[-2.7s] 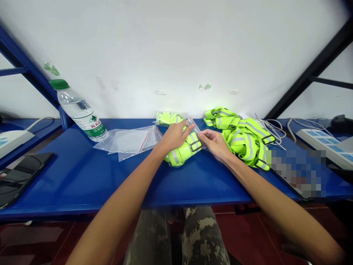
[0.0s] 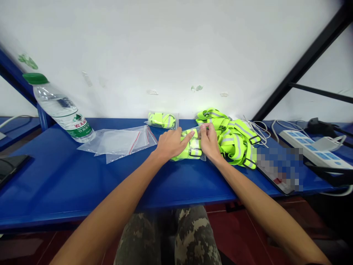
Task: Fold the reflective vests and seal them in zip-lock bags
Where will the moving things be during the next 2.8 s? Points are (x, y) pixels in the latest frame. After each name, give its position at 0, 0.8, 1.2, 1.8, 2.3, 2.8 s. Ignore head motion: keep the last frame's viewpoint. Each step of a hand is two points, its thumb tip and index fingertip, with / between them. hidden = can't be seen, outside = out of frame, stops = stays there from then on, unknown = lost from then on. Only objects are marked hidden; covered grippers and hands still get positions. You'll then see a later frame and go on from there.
folded reflective vest in zip-lock bag: (186, 146) (186, 148) (186, 147) (184, 136) (185, 139) (186, 140)
left hand: (193, 133)/(180, 137) (185, 132)/(181, 140) (186, 131)/(182, 138) (179, 120)/(178, 128) (178, 124)/(177, 127) (179, 122)/(179, 131)
right hand: (203, 124)/(200, 129) (190, 134)/(188, 134) (189, 132)/(188, 136) (187, 131)/(194, 121) (184, 134)/(187, 133) (190, 129)/(190, 131)

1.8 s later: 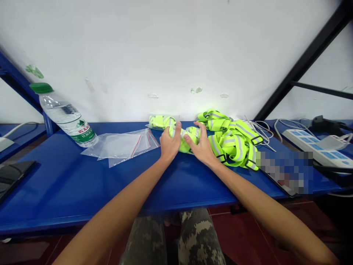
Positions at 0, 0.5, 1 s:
right hand: (188, 134)/(194, 123) (185, 136)/(188, 135) (190, 132)/(191, 133)

